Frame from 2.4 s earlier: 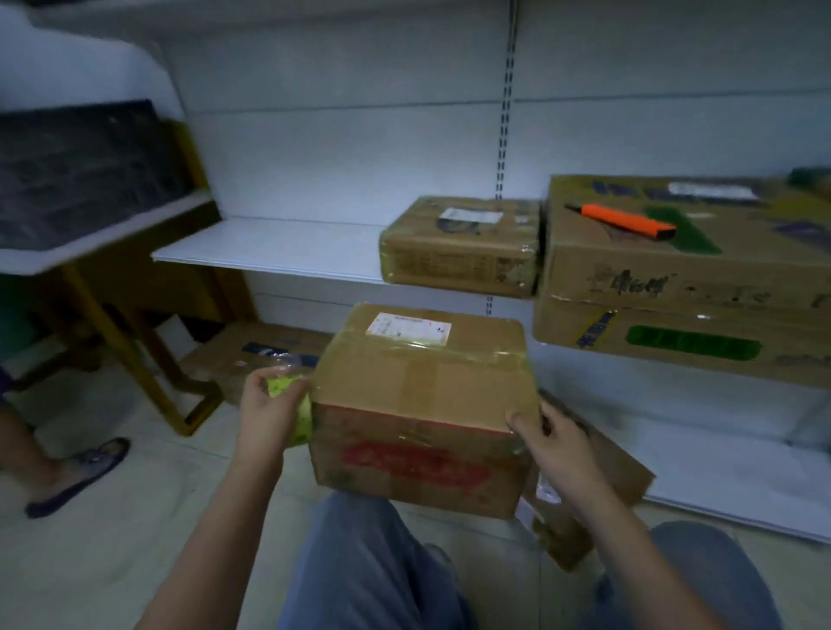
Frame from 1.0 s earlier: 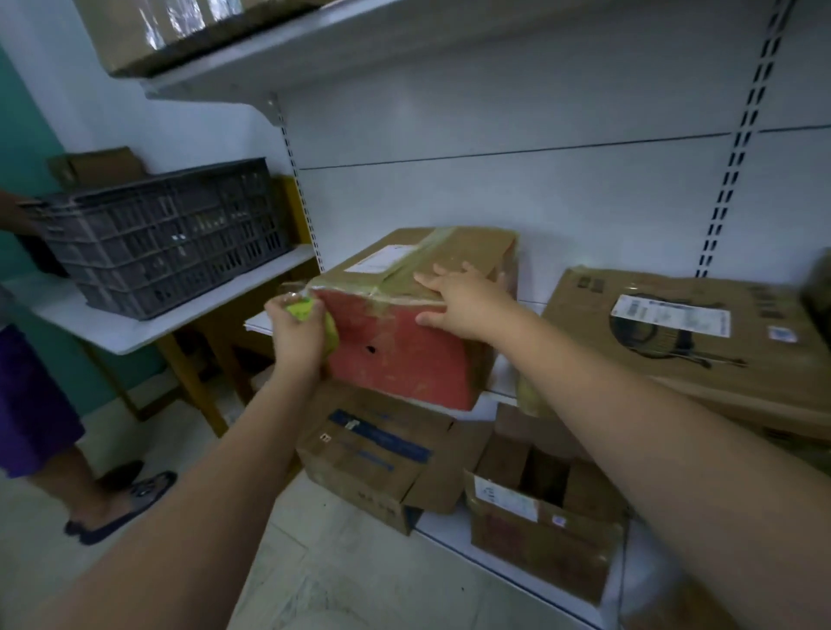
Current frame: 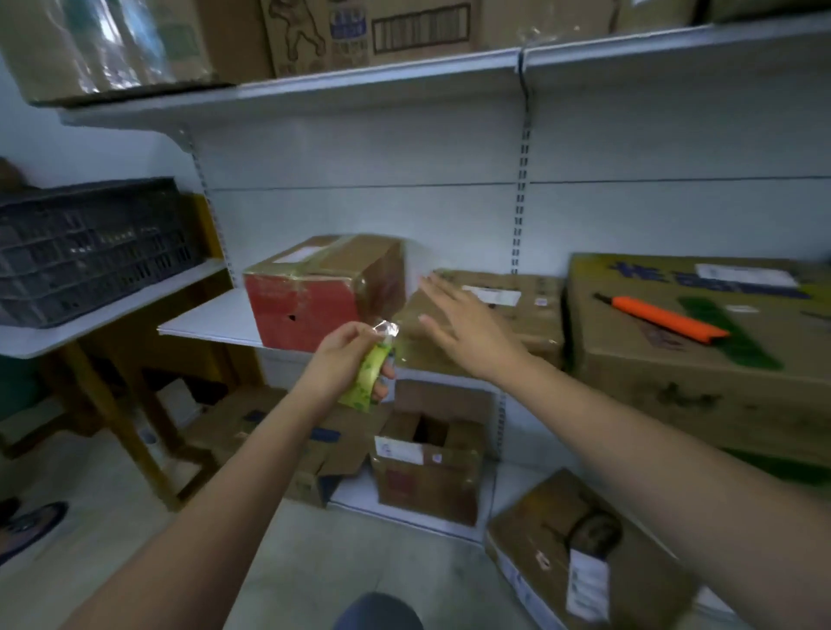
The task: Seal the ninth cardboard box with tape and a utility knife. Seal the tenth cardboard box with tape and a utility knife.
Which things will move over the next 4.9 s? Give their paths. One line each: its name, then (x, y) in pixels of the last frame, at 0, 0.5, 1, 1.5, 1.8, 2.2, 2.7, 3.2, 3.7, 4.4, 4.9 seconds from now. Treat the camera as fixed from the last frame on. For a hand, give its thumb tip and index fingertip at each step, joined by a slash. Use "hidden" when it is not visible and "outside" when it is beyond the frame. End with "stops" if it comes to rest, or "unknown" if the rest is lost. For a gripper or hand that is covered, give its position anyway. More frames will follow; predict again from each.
narrow cardboard box with black drawing: (587, 556) (587, 556) (593, 563) (624, 539) (637, 594) outside (607, 618) (613, 615) (607, 619) (620, 624) outside
yellow-green roll of clear tape: (367, 374) (525, 543) (525, 531) (525, 522) (515, 556) (523, 595) (516, 589) (533, 583) (532, 579) (608, 602) (642, 628)
left hand: (380, 333)/(383, 341) (550, 510)/(544, 522) (513, 515)/(499, 506) (534, 500)/(528, 490) (533, 524)/(511, 519) (546, 573)/(526, 589) (543, 612)/(534, 581) (587, 619)/(552, 572) (575, 619)/(551, 583) (625, 572)/(627, 584) (682, 618)/(672, 624)
right hand: (420, 317)/(419, 275) (655, 519)/(647, 511) (635, 621)/outside (673, 563)/(670, 558) outside/(632, 615) outside outside outside outside/(656, 563) (662, 628)/(657, 588) outside/(690, 619)

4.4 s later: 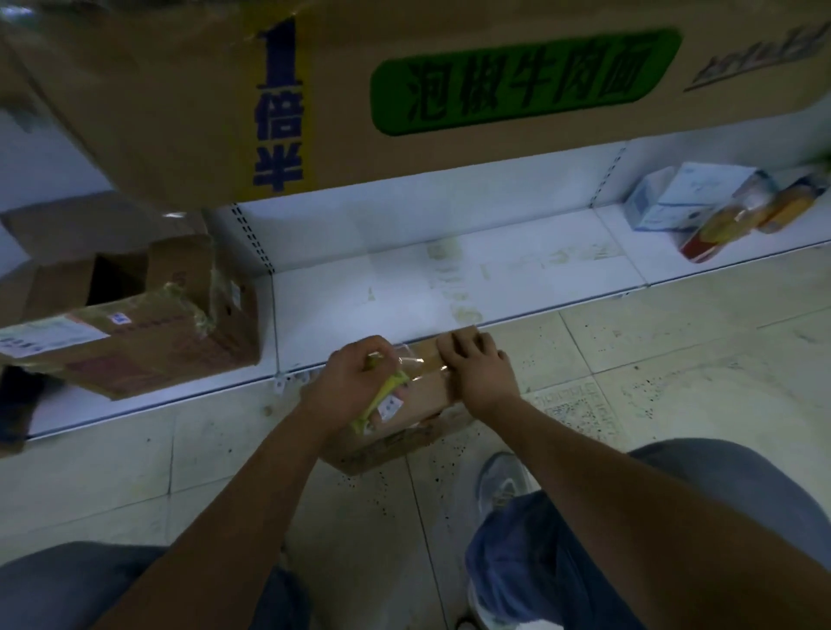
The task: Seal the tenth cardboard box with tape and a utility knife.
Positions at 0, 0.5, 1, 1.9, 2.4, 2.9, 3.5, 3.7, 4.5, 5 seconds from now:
narrow cardboard box with black drawing: (405, 403) (431, 403) (441, 391) (430, 391) (430, 393) (427, 394) (431, 393) (422, 393) (402, 393) (435, 379)
yellow-green roll of clear tape: (380, 397) (427, 391) (442, 377) (436, 352) (438, 355) (439, 359) (439, 349) (376, 379) (257, 420) (322, 418)
left hand: (394, 352)/(400, 364) (465, 360)/(458, 367) (479, 342)/(472, 339) (422, 360)/(412, 340) (423, 365)/(404, 344) (429, 374)/(404, 353) (425, 348)/(412, 324) (365, 395)/(372, 347) (310, 418)/(337, 370) (363, 411)/(350, 354)
right hand: (451, 373)/(443, 336) (491, 384)/(475, 350) (482, 343)/(479, 348) (526, 344)/(529, 342) (526, 364)/(525, 364) (523, 366)/(543, 360) (476, 384)/(503, 347) (471, 381)/(498, 340) (455, 382)/(477, 340) (434, 421)/(422, 368)

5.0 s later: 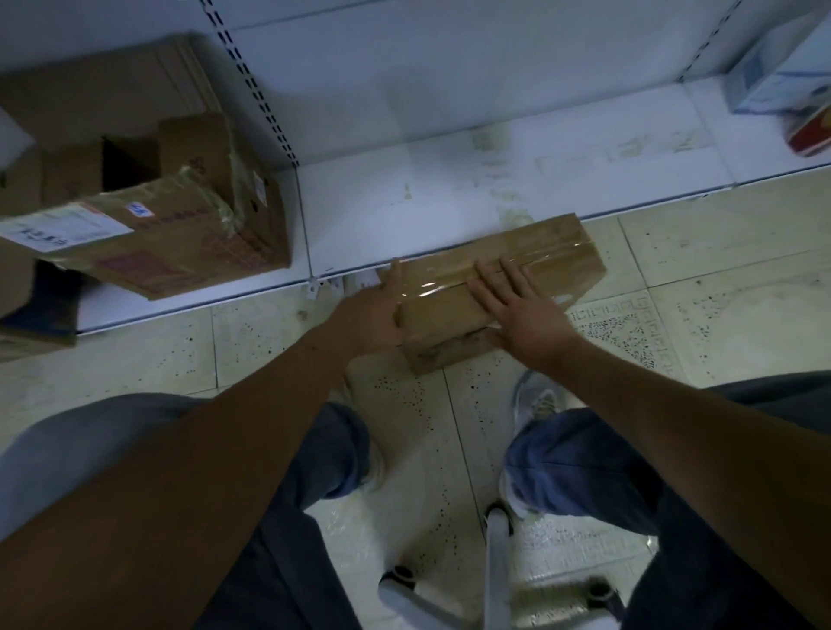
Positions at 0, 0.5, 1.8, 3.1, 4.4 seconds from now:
narrow cardboard box with black drawing: (487, 288) (527, 278) (426, 167) (335, 156) (313, 133)
yellow-green roll of clear tape: (361, 326) (423, 326) (350, 245) stops
left hand: (407, 320)/(391, 258) (432, 313)/(423, 323) (432, 262)/(408, 244) (345, 176)/(296, 177) (207, 312)/(226, 308)
right hand: (481, 332)/(471, 276) (444, 326)/(493, 261) (424, 265)/(470, 139) (357, 163)/(355, 102) (461, 300)/(445, 210)

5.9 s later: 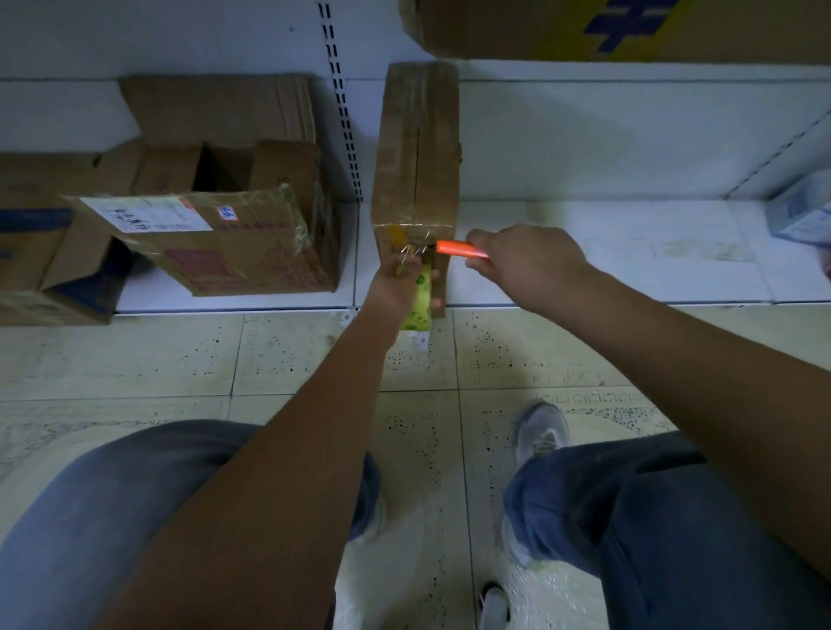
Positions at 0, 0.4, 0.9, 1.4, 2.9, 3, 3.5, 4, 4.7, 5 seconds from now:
narrow cardboard box with black drawing: (415, 182) (415, 182) (415, 182) (415, 182) (415, 182) (415, 182) (453, 187) (425, 177) (438, 178) (438, 204)
yellow-green roll of clear tape: (417, 300) (430, 303) (421, 313) (438, 388) (365, 212) (384, 218) (413, 221) (427, 268) (451, 267) (451, 267)
orange utility knife: (460, 249) (456, 245) (499, 229) (493, 268) (519, 202) (504, 207) (535, 179) (520, 168) (513, 189) (557, 196)
left hand: (417, 261)/(418, 262) (434, 256)/(437, 261) (433, 273)/(440, 276) (464, 316)/(487, 290) (384, 223)/(363, 216) (398, 227)/(377, 222) (426, 231)/(402, 238) (446, 244)/(434, 258) (391, 180)/(364, 178) (379, 147)/(334, 137)
right hand: (468, 252)/(473, 240) (464, 248)/(462, 227) (497, 242)/(504, 236) (447, 306)/(464, 311) (487, 230)/(498, 243) (472, 221)/(490, 243) (496, 199)/(506, 213) (491, 195)/(504, 204) (492, 205)/(506, 227) (535, 213)/(545, 232)

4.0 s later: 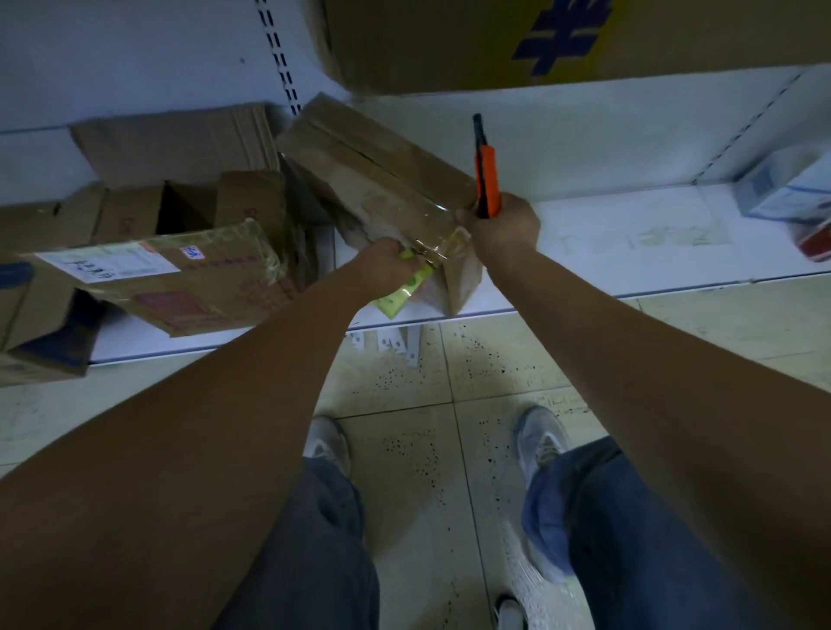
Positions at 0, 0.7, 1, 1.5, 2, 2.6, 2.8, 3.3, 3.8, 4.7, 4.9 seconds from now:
narrow cardboard box with black drawing: (387, 201) (402, 200) (404, 226) (429, 229) (475, 214) (475, 214) (475, 214) (475, 214) (475, 214) (411, 223) (420, 228)
yellow-green roll of clear tape: (404, 288) (428, 285) (428, 285) (504, 293) (504, 299) (485, 298) (482, 298) (477, 291) (476, 287) (329, 289) (314, 273)
orange utility knife: (486, 179) (482, 201) (525, 204) (543, 210) (562, 267) (532, 265) (535, 266) (575, 262) (520, 257) (477, 205) (515, 202)
left hand: (420, 261)/(410, 276) (357, 204)/(330, 204) (340, 173)/(295, 166) (491, 258)/(462, 261) (524, 288)/(504, 276) (507, 278)/(499, 266) (507, 273)/(493, 265) (501, 270)/(492, 257) (503, 270)/(487, 257) (337, 228)/(331, 240) (324, 213)/(320, 224)
right hand: (460, 209)/(474, 216) (462, 219)/(479, 239) (506, 223)/(519, 240) (523, 225)/(533, 239) (567, 276)/(547, 252) (545, 274)/(532, 247) (554, 275)/(542, 250) (584, 277)/(576, 252) (541, 271)/(521, 244) (465, 233)/(477, 176) (524, 227)/(512, 178)

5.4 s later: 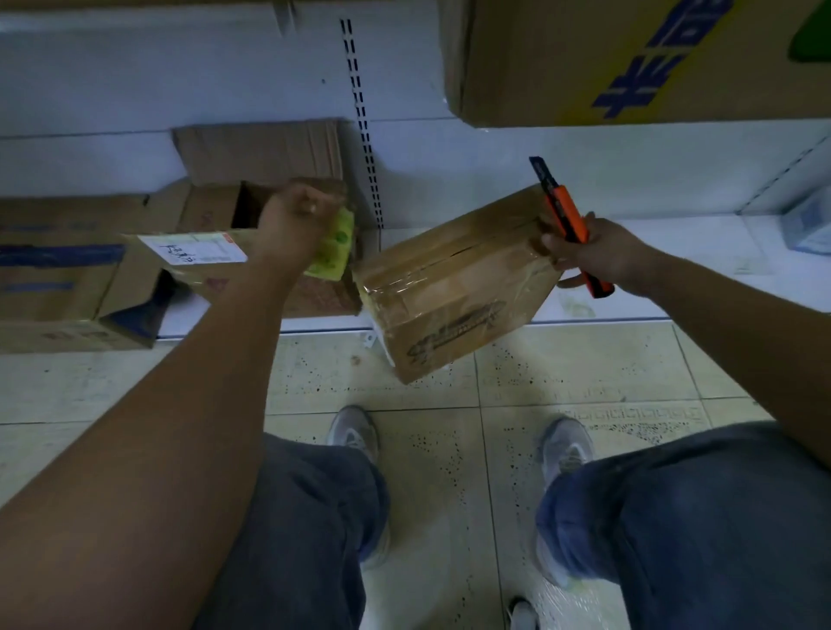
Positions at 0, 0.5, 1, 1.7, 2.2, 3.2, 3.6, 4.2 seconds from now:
narrow cardboard box with black drawing: (461, 283) (458, 252) (498, 242) (500, 243) (500, 243) (500, 243) (524, 228) (504, 222)
yellow-green roll of clear tape: (330, 244) (407, 308) (435, 280) (468, 320) (386, 299) (439, 291) (471, 306) (475, 308)
orange utility knife: (569, 223) (488, 222) (542, 253) (548, 250) (690, 255) (553, 283) (583, 242) (588, 231)
left hand: (333, 197)/(337, 206) (409, 261)/(404, 270) (438, 237)/(431, 242) (485, 303)/(492, 277) (416, 296)/(402, 251) (456, 281)/(434, 281) (488, 281)/(471, 291) (497, 280)/(476, 300)
right hand: (537, 244)/(546, 230) (473, 245)/(491, 221) (521, 264)/(530, 244) (496, 271)/(519, 286) (629, 257)/(640, 278) (531, 290)/(532, 303) (568, 250)/(570, 268) (576, 241)/(574, 267)

